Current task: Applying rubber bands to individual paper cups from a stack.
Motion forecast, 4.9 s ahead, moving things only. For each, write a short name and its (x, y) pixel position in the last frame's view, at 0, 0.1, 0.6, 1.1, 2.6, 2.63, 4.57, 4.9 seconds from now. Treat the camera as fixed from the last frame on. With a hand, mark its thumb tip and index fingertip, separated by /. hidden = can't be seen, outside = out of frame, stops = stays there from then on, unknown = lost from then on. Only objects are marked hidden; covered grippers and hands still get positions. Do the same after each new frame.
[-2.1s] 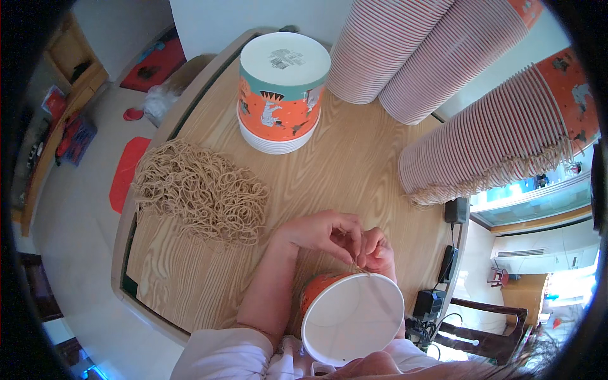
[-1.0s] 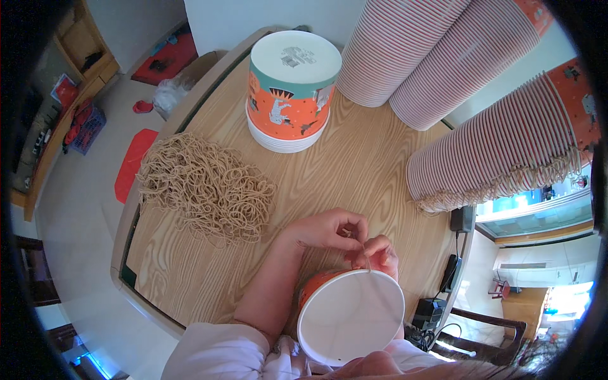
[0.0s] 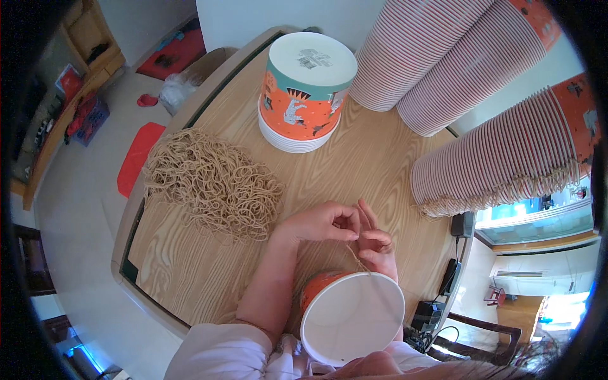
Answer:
orange paper cup with white interior: (351, 317) (350, 317) (349, 317) (350, 319) (389, 253) (394, 247) (409, 315) (409, 315)
tan twine string: (357, 258) (359, 260) (368, 265) (371, 271) (359, 194) (353, 193) (373, 318) (395, 266)
left hand: (355, 240)/(353, 236) (359, 241)/(356, 238) (363, 241)/(365, 238) (355, 241)/(355, 237) (312, 185)/(333, 177) (310, 189)/(333, 177) (381, 257)/(382, 248) (395, 279)/(401, 262)
right hand: (361, 258)/(368, 238) (357, 266)/(361, 246) (358, 267)/(361, 257) (363, 278)/(360, 265) (430, 262)/(427, 258) (429, 265)/(425, 260) (407, 267)/(413, 258) (402, 273)/(407, 265)

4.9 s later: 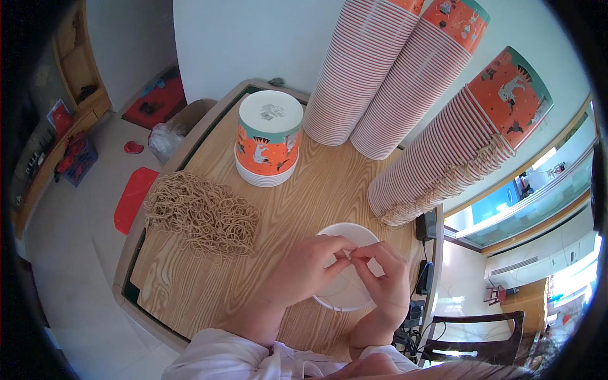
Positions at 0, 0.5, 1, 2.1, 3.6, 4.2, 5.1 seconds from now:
orange paper cup with white interior: (346, 275) (346, 275) (346, 275) (324, 269) (329, 272) (340, 268) (312, 251)
tan twine string: (348, 256) (351, 253) (353, 253) (333, 237) hidden hidden (277, 267)
left hand: (349, 265)/(351, 251) (352, 261)/(355, 247) (348, 257)/(344, 250) (332, 237)/(328, 236) (333, 230)/(331, 227) (344, 243)/(347, 239) (346, 239)/(344, 237)
right hand: (356, 261)/(357, 253) (359, 257)/(362, 249) (359, 258)/(363, 249) (364, 248)/(362, 232) (364, 251)/(363, 236) (364, 250)/(369, 234) (365, 246)/(369, 235)

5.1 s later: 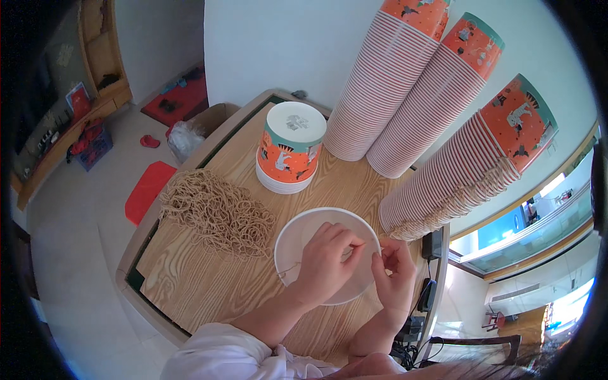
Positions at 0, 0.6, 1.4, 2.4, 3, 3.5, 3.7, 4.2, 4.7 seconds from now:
tan twine string: (290, 269) (291, 273) (368, 254) (371, 255) (371, 255) (371, 255) (358, 259) (325, 267) (293, 273)
left hand: (358, 248)/(356, 246) (358, 244)/(356, 237) (362, 258)/(362, 254) (366, 259)/(365, 253) (368, 260)/(365, 255) (368, 259)/(367, 255) (364, 258)/(362, 253) (352, 248)/(348, 245) (357, 249)/(355, 244)

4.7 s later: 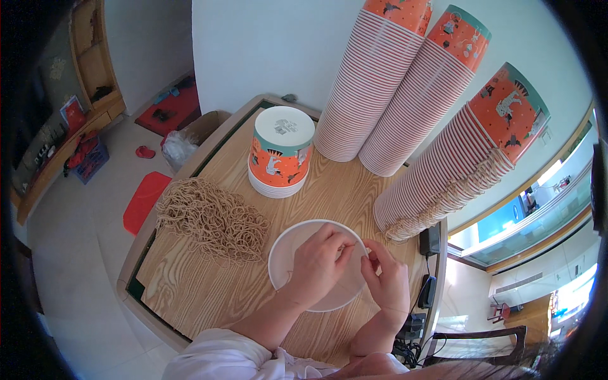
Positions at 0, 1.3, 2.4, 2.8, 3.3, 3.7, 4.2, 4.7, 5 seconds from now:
orange paper cup with white interior: (318, 265) (319, 260) (316, 251) stops
tan twine string: (288, 275) (288, 268) (282, 260) (283, 262) (277, 268) (281, 261) stops
right hand: (365, 259)/(366, 243) (364, 261)/(371, 232) (366, 253)/(365, 256) (363, 253)/(366, 253) (359, 256)/(362, 238) stops

